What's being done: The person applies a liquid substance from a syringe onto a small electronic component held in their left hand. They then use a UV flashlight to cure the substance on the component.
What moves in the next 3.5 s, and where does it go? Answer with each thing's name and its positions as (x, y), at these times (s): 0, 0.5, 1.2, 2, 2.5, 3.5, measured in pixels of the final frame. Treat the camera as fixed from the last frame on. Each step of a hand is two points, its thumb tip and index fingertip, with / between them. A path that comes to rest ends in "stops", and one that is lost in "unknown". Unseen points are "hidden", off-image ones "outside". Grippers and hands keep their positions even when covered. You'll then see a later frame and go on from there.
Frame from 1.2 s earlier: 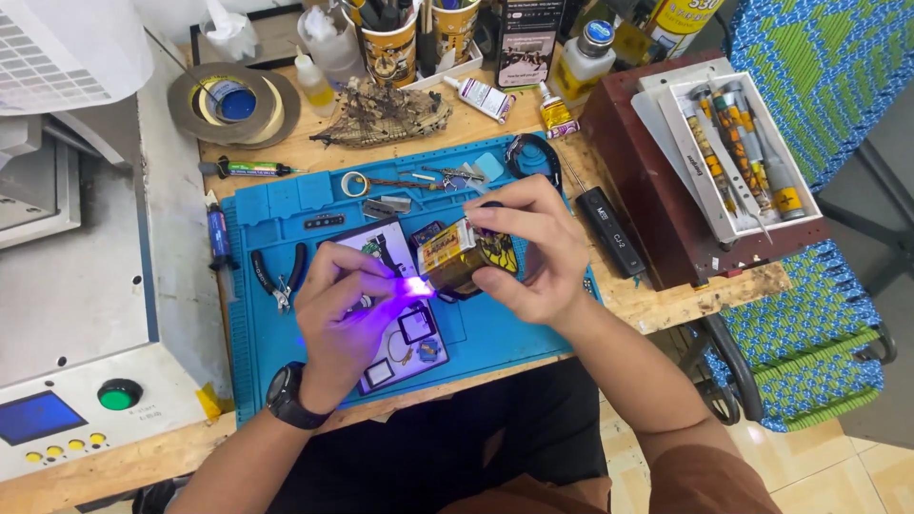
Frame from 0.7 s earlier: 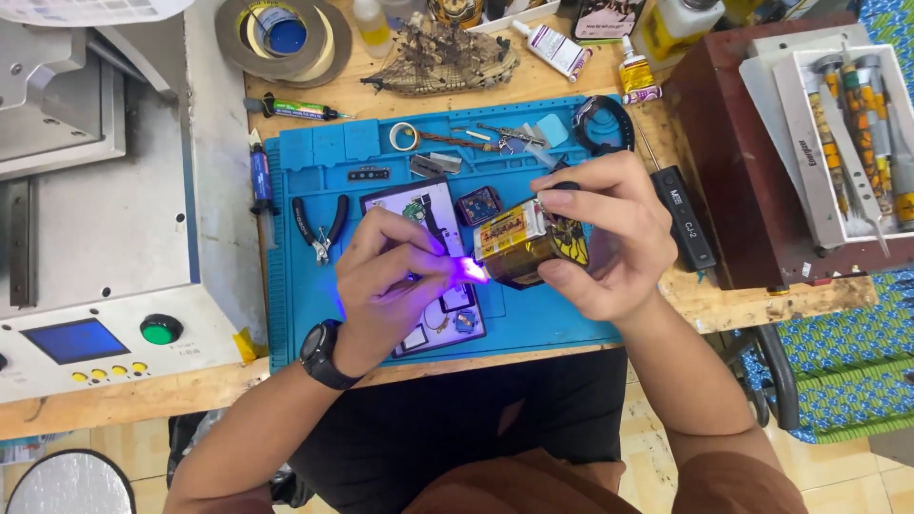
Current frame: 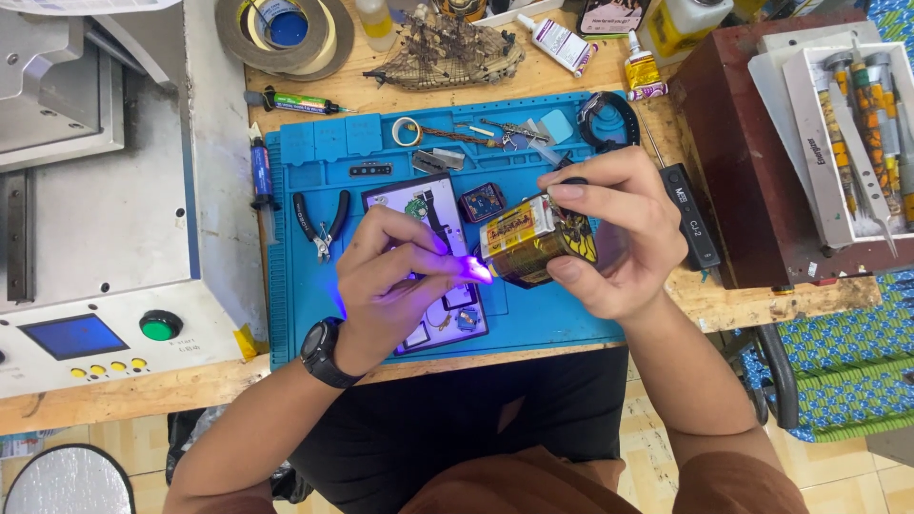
yellow tape-wrapped UV flashlight: (537, 238) (542, 256) (581, 299) (589, 270) (613, 301) (596, 295)
small electronic component: (476, 270) (475, 288) (447, 300) (495, 278) (535, 294) (540, 293)
left hand: (469, 264)/(460, 267) (469, 292)/(462, 281) (421, 297)/(443, 296) (499, 273)/(475, 273) (533, 286)/(526, 281) (538, 281)/(528, 286)
right hand: (554, 264)/(562, 197) (575, 291)/(578, 225) (628, 271)/(588, 238) (622, 310)/(644, 254) (615, 314)/(626, 284) (591, 304)/(603, 275)

